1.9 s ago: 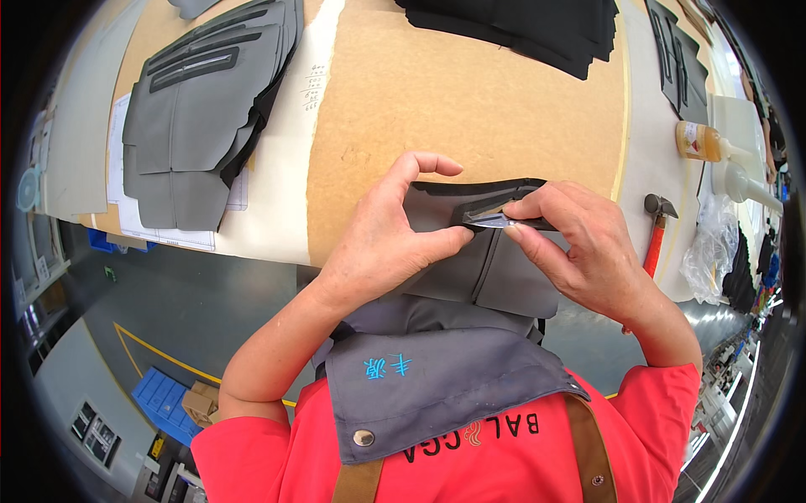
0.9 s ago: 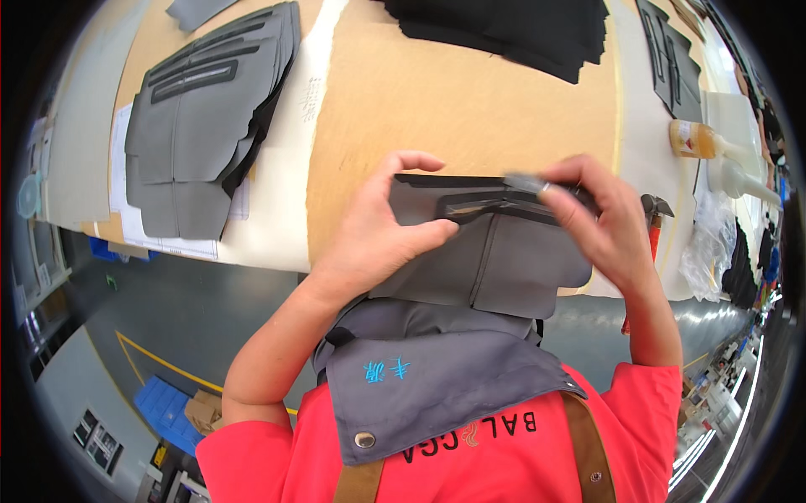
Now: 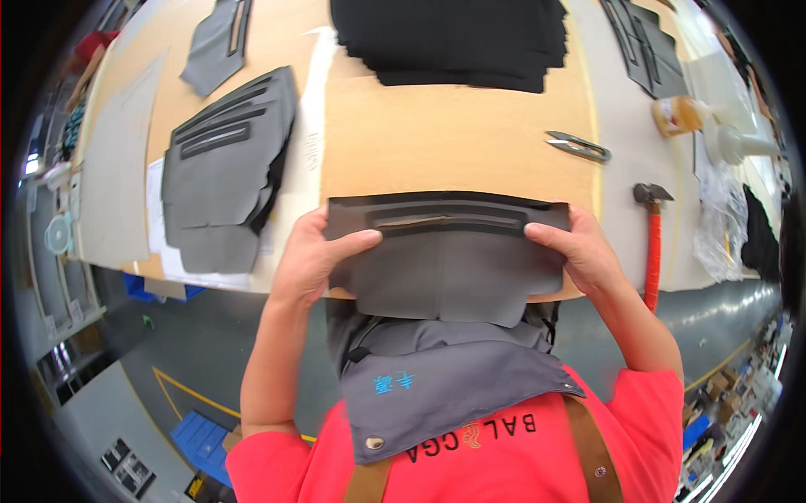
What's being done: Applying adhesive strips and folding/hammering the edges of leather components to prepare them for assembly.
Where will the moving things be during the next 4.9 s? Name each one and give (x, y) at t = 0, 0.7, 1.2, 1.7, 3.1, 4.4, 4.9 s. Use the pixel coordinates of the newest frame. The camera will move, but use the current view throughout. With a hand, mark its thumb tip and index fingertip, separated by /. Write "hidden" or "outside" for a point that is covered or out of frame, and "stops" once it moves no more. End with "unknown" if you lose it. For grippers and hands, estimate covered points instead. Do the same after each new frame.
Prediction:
gray leather panel with slot: (443, 258) (462, 283) (462, 288) (441, 245) (443, 249) stops
left hand: (376, 236)/(371, 204) (330, 255)/(357, 205) (316, 233)/(360, 196) (353, 205)/(352, 187) (362, 206)/(354, 203) (371, 205)/(361, 197) (372, 207)/(362, 197)
right hand: (530, 223)/(526, 209) (571, 238)/(538, 204) (555, 230)/(535, 199) (524, 207)/(530, 198) (517, 204)/(525, 206) (519, 211)/(527, 211) (526, 208)/(534, 212)

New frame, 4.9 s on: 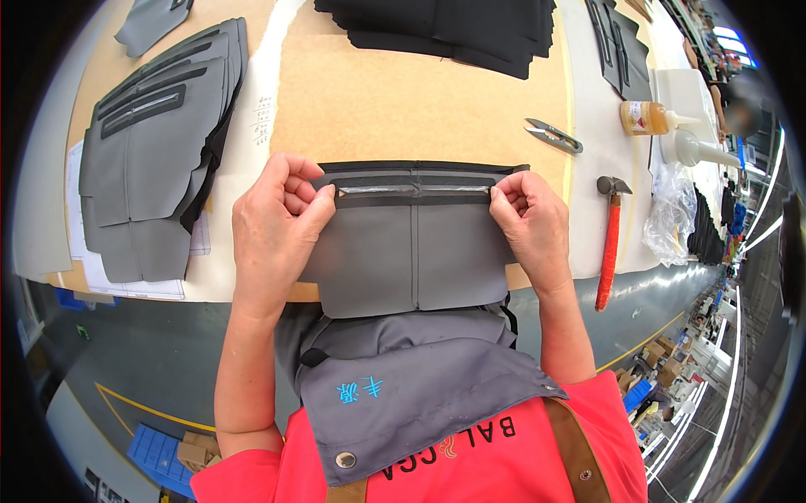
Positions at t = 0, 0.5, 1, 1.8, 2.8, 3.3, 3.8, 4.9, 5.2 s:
gray leather panel with slot: (414, 238) (414, 238) (414, 238) (414, 238) (406, 239) (402, 246) (402, 248) (394, 258) (395, 259)
left hand: (326, 190)/(314, 178) (326, 191)/(313, 181) (327, 189)/(314, 179) (325, 186)/(311, 178) (341, 168)/(319, 160) (341, 173)/(324, 170) (343, 183)/(330, 175) (345, 186)/(322, 177) (341, 187)/(319, 177)
right hand: (494, 194)/(502, 198) (494, 191)/(502, 196) (492, 191)/(500, 196) (495, 186)/(510, 187) (403, 193)/(413, 182) (390, 206)/(401, 194) (381, 200)/(380, 188) (382, 215)/(370, 189) (381, 216)/(370, 189)

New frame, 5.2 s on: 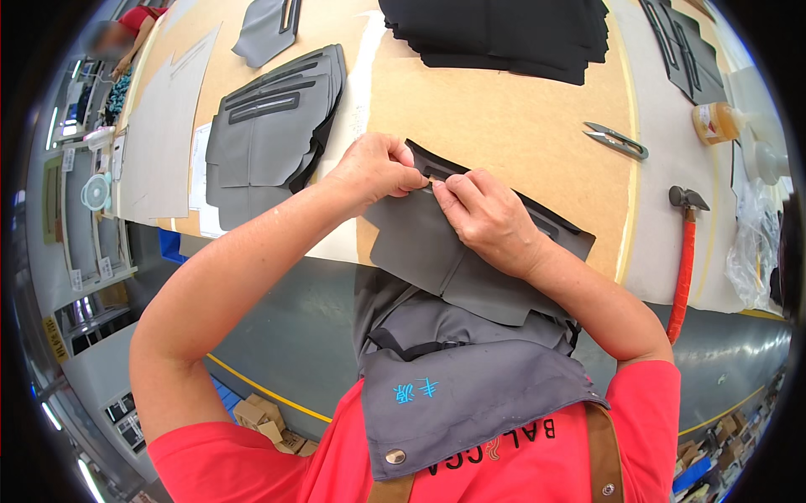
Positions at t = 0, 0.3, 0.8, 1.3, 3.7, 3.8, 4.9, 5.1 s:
gray leather panel with slot: (463, 249) (463, 248) (463, 236) (462, 236) (465, 236) (464, 237) (456, 224) (458, 224)
left hand: (424, 182)/(405, 171) (424, 182)/(404, 171) (415, 196)/(426, 173) (411, 206)/(429, 180) (446, 249)/(469, 214) (445, 250)/(469, 214) (435, 229)/(459, 194) (438, 231)/(466, 195)
right hand: (455, 209)/(445, 183) (455, 208)/(444, 184) (453, 200)/(442, 179) (470, 204)/(456, 192) (508, 242)/(487, 216) (508, 243)/(486, 217) (505, 218)/(485, 194) (504, 223)/(484, 201)

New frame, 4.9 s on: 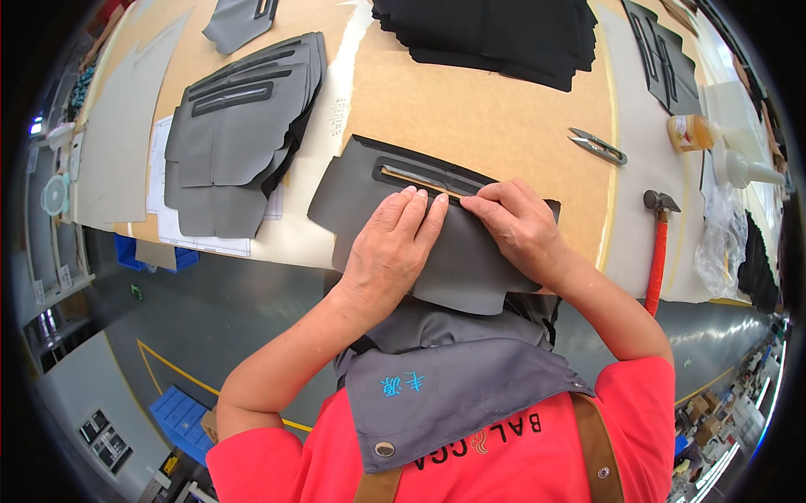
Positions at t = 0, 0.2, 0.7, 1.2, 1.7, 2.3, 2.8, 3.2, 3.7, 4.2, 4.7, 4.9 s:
left hand: (415, 232)/(442, 195) (418, 234)/(450, 197) (432, 239)/(457, 202) (445, 246)/(468, 209) (456, 251)/(479, 213) (457, 255)/(482, 217) (456, 259)/(485, 223) (455, 259)/(485, 224) (450, 260)/(480, 224) (446, 260)/(478, 224) stops
right hand: (487, 219)/(469, 196) (486, 225)/(468, 203) (496, 223)/(484, 207) (500, 227)/(490, 212) (505, 234)/(497, 223) (509, 235)/(507, 224) (510, 236)/(508, 225) (511, 241)/(508, 228) (516, 258)/(506, 238) (521, 277)/(504, 242) (509, 257)/(498, 234) (514, 269)/(496, 240)

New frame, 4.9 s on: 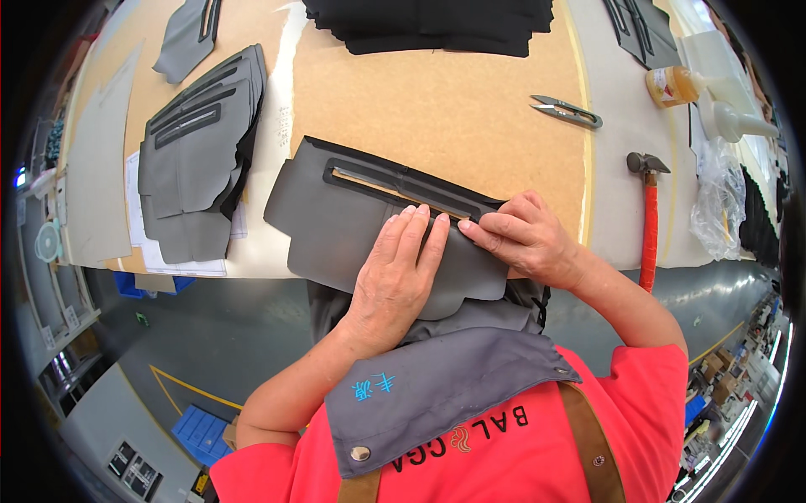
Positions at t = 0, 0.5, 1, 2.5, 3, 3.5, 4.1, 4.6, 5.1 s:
gray leather panel with slot: (392, 228) (393, 228) (385, 206) (413, 155) (419, 157) (418, 156) (413, 153) (406, 150) (402, 146)
left hand: (416, 256)/(444, 215) (416, 258)/(445, 218) (385, 247)/(423, 233) (332, 175)/(323, 167) (337, 177)/(320, 171) (329, 184)/(311, 174) (326, 196)/(329, 173) (334, 214)/(344, 180) (344, 224)/(349, 182)
right hand: (492, 252)/(466, 226) (491, 249)/(467, 229) (494, 215)/(490, 202) (363, 188)/(360, 178) (369, 199)/(355, 183) (365, 199)/(354, 184) (368, 193)/(353, 179) (394, 196)/(368, 182) (403, 196)/(393, 181)

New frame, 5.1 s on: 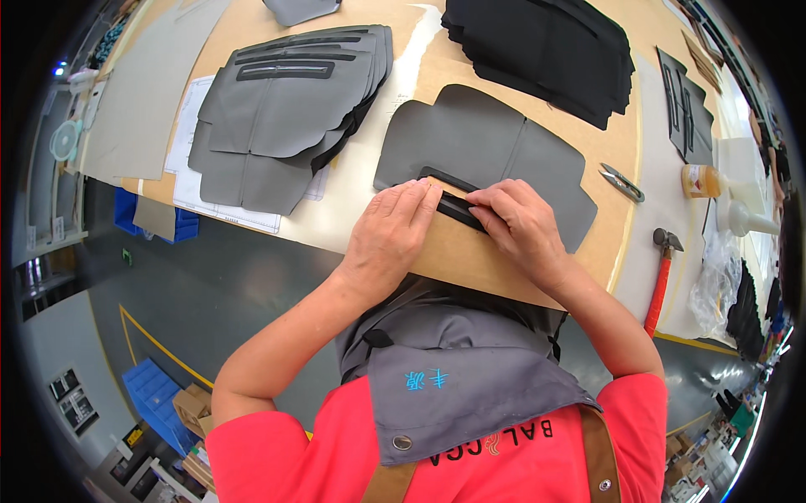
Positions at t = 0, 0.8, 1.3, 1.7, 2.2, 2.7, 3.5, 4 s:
gray leather panel with slot: (491, 170) (489, 173) (493, 176) (493, 181) (493, 183) (493, 185) stops
left hand: (414, 221)/(436, 185) (430, 240)/(456, 205) (437, 246)/(463, 208) (435, 251)/(468, 218) (436, 255)/(468, 224) (432, 255)/(468, 227) (444, 264)/(484, 235) (460, 270)/(496, 240)
right hand: (477, 213)/(474, 197) (490, 230)/(480, 205) (496, 233)/(494, 221) (499, 252)/(489, 227) (499, 257)/(491, 228) (498, 260)/(490, 234) (512, 267)/(503, 243) (522, 267)/(516, 246)

